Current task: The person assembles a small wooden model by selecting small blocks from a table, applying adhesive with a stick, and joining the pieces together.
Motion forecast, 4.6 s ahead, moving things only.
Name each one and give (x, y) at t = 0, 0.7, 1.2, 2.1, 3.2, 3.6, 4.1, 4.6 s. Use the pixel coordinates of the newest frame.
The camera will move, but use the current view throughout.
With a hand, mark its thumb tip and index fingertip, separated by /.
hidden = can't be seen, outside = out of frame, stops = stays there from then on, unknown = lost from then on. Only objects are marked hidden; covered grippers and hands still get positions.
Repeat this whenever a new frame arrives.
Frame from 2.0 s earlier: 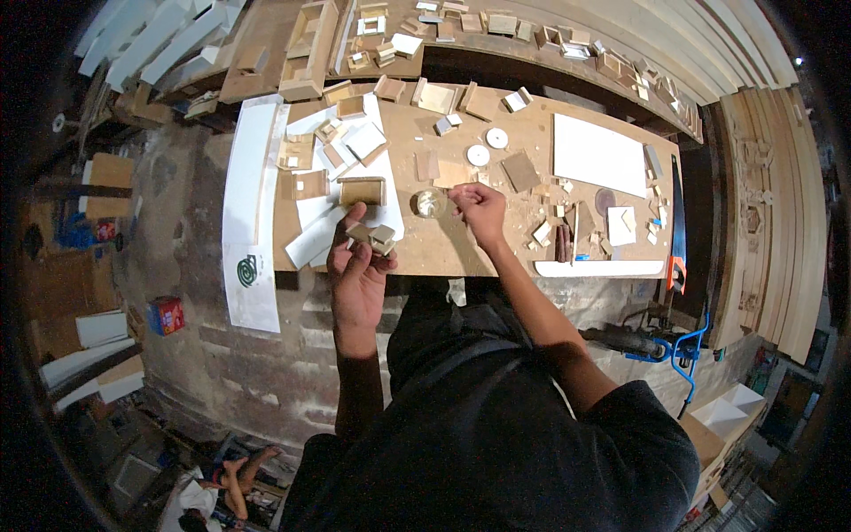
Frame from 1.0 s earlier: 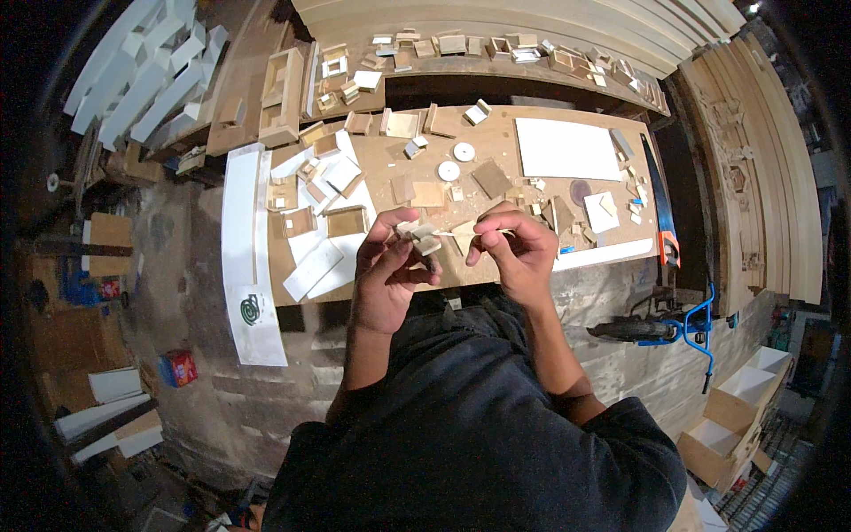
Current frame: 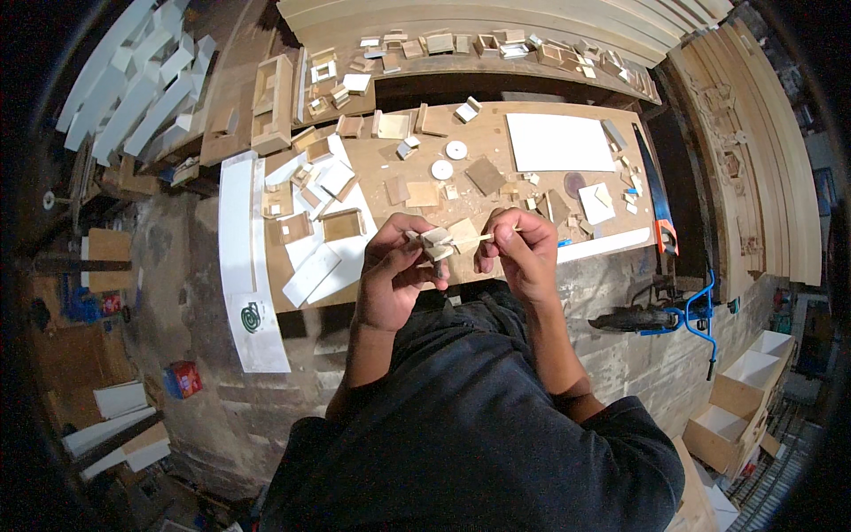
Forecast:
small wooden model: (433, 243) (450, 251) (473, 253) (477, 251) (455, 260) (461, 286) stops
thin wooden glue stick: (477, 238) (488, 249) (511, 255) (512, 242) (508, 253) (498, 271) stops
left hand: (409, 242)/(426, 229) (421, 248)/(440, 236) (443, 250)/(462, 238) (447, 242)/(467, 236) (429, 253)/(450, 245) (442, 270)/(465, 272) stops
right hand: (498, 228)/(492, 242) (492, 249)/(489, 240) (521, 255)/(518, 247) (529, 238)/(522, 242) (522, 244)/(517, 254) (507, 259)/(511, 260) (513, 260)/(516, 261) (504, 260)/(508, 261)

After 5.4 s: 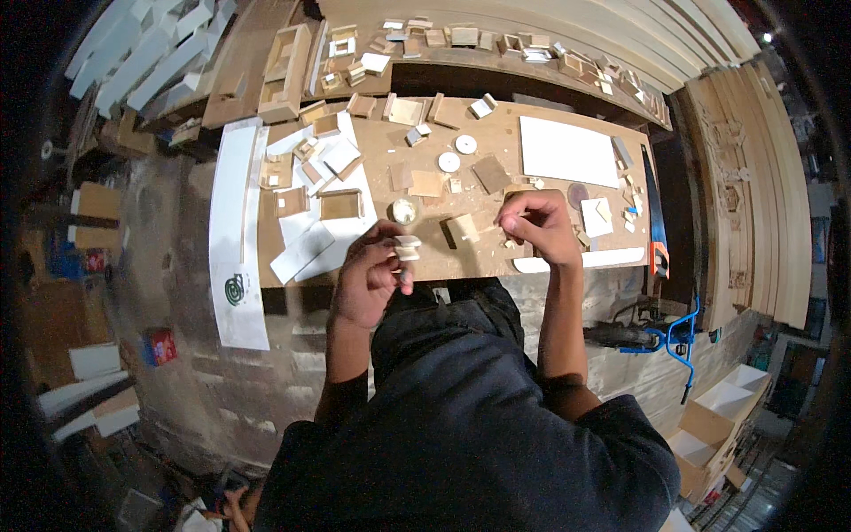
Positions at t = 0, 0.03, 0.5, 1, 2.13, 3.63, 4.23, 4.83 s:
small wooden model: (407, 247) (397, 247) (329, 258) (328, 259) (391, 226) (432, 261) (424, 243) (418, 245)
thin wooden glue stick: (488, 229) (483, 223) (421, 205) (412, 211) (433, 232) (471, 261) (461, 242) (474, 239)
left hand: (382, 244)/(401, 237) (373, 242)/(391, 234) (307, 258)/(321, 248) (310, 263)/(322, 251) (366, 227)/(384, 220) (409, 251)/(425, 247) (398, 232)/(418, 230) (395, 229)/(417, 231)
right hand: (498, 219)/(499, 222) (493, 214)/(494, 218) (423, 204)/(428, 202) (416, 210)/(425, 211) (446, 232)/(447, 220) (481, 262)/(485, 253) (466, 246)/(474, 230) (484, 237)/(488, 231)

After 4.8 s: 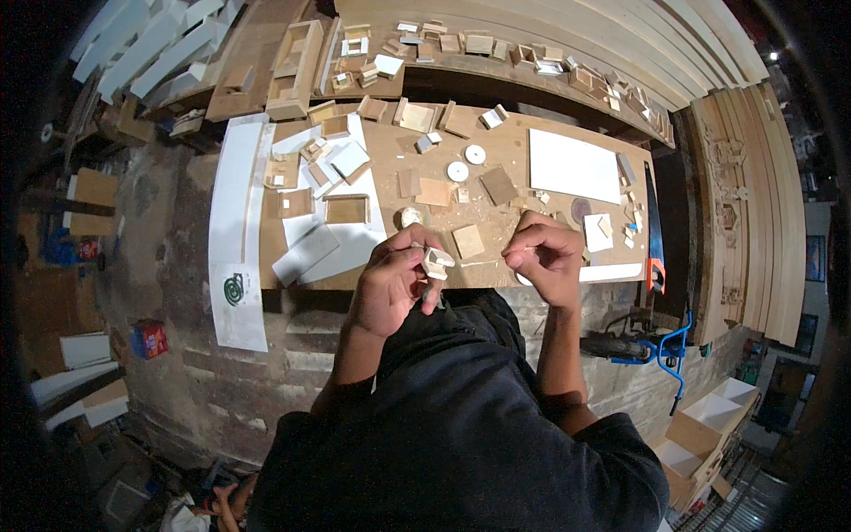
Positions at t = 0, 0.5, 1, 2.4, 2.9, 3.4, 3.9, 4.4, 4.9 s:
small wooden model: (437, 263) (450, 284) (454, 286) (465, 299) (467, 307) (472, 309) (475, 310) (477, 301) (480, 297)
thin wooden glue stick: (492, 259) (488, 271) (491, 269) (509, 293) (508, 301) (511, 300) (509, 300) (526, 278) (515, 244)
left hand: (416, 246)/(436, 249) (435, 262)/(445, 277) (441, 261)/(454, 279) (450, 279)/(461, 291) (455, 288)/(462, 299) (457, 288)/(468, 301) (461, 291)/(471, 303) (460, 287)/(472, 296) (460, 297)/(467, 280)
right hand: (502, 257)/(506, 252) (497, 260)/(503, 258) (499, 261)/(507, 260) (522, 285)/(526, 286) (520, 294)/(526, 293) (521, 294)/(527, 294) (520, 293)/(526, 291) (539, 271)/(541, 274) (524, 241)/(523, 242)

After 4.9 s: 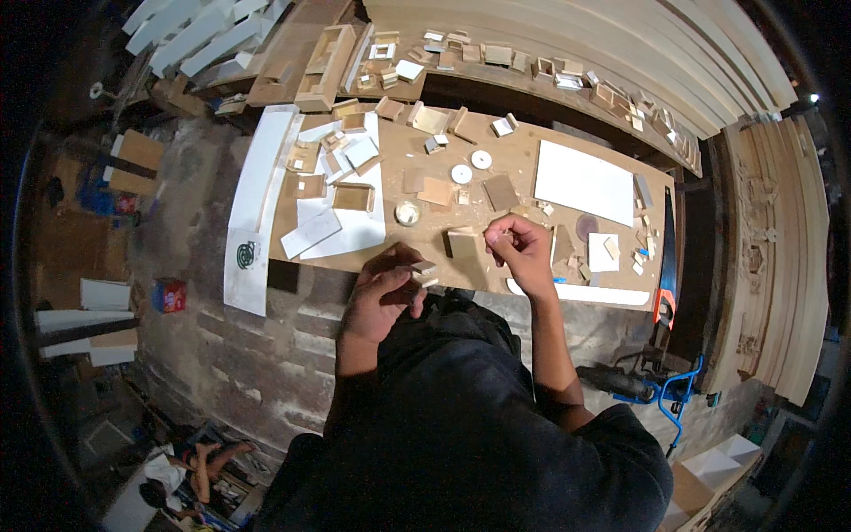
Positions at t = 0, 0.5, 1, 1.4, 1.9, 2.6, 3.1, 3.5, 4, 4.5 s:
small wooden model: (424, 274) (349, 221) (295, 187) (290, 172) (327, 167) (344, 173) (349, 177) (361, 180) (371, 174) (371, 169)
thin wooden glue stick: (479, 235) (434, 219) (419, 219) (422, 218) (382, 178) (375, 193) (382, 200) (395, 202) (407, 196) (412, 183)
left hand: (402, 269)/(415, 257) (338, 229)/(339, 214) (284, 191)/(290, 182) (279, 178)/(286, 169) (310, 175)/(317, 163) (321, 187)/(336, 167) (330, 194)/(343, 167) (343, 194)/(353, 168) (353, 189)/(363, 161) (353, 185)/(364, 157)
right hand: (488, 233)/(488, 235) (439, 216)/(444, 216) (422, 217)/(430, 221) (422, 217)/(430, 219) (395, 181)/(397, 177) (390, 194)/(395, 192) (395, 204)/(398, 203) (408, 209)/(408, 206) (418, 201)/(419, 193) (425, 190)/(428, 182)

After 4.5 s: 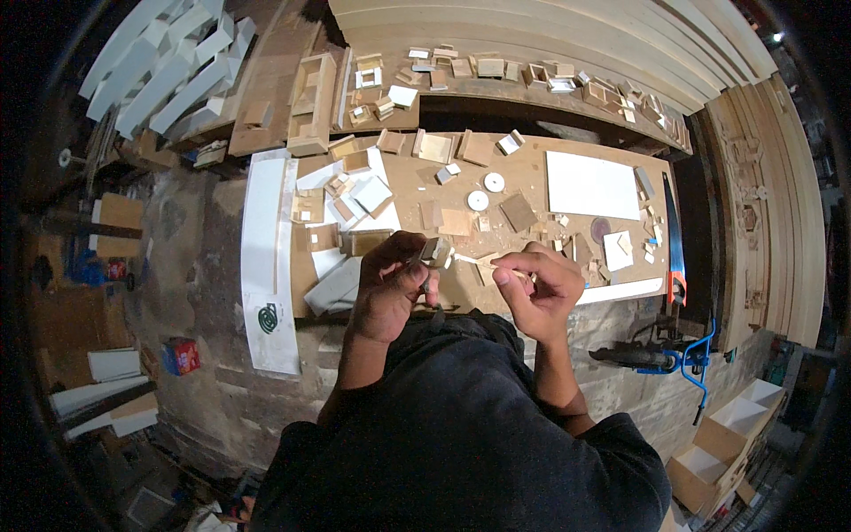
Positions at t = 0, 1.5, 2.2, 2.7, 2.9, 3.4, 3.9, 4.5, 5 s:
small wooden model: (436, 253) (448, 274) (448, 268) (451, 265) (450, 265) (454, 267) (457, 271) stops
thin wooden glue stick: (484, 263) (494, 279) (489, 280) (484, 270) (485, 273) (494, 279) stops
left hand: (421, 273)/(424, 239) (433, 294)/(440, 261) (431, 285)/(438, 252) (433, 284)/(440, 247) (427, 285)/(441, 246) (432, 286)/(442, 247) (440, 293)/(442, 251) (443, 290)/(442, 260) (440, 295)/(441, 263)
right hand: (498, 269)/(501, 261) (508, 284)/(513, 279) (505, 283)/(511, 279) (494, 277)/(500, 269) (494, 278)/(503, 272) (504, 285)/(508, 280) (499, 286)/(499, 284) (503, 281)/(501, 278) (501, 284)/(504, 285)

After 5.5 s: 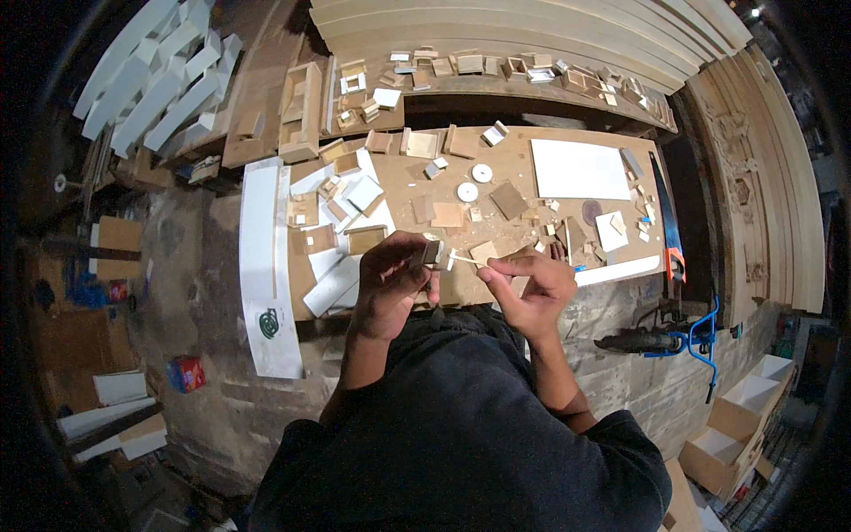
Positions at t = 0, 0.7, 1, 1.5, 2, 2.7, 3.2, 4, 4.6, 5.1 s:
small wooden model: (436, 254) (445, 267) (446, 271) (442, 276) (431, 282) (420, 279) (419, 289) stops
thin wooden glue stick: (476, 262) (492, 278) (487, 284) (482, 302) (470, 305) (457, 307) (456, 306) (464, 296) (468, 301) (463, 291)
left hand: (423, 272)/(426, 244) (428, 283)/(433, 258) (432, 287)/(436, 260) (427, 292)/(433, 268) (413, 296)/(422, 267) (401, 294)/(411, 271) (399, 304)/(412, 274) (402, 314)/(410, 282) (402, 317)/(412, 284) (407, 308)/(412, 279)
right hand: (483, 270)/(493, 261) (496, 285)/(505, 276) (493, 292)/(500, 283) (489, 307)/(497, 299) (477, 310)/(484, 303) (465, 312)/(470, 306) (470, 306)/(467, 309) (485, 294)/(479, 306) (484, 301)/(479, 310) (480, 292)/(477, 300)

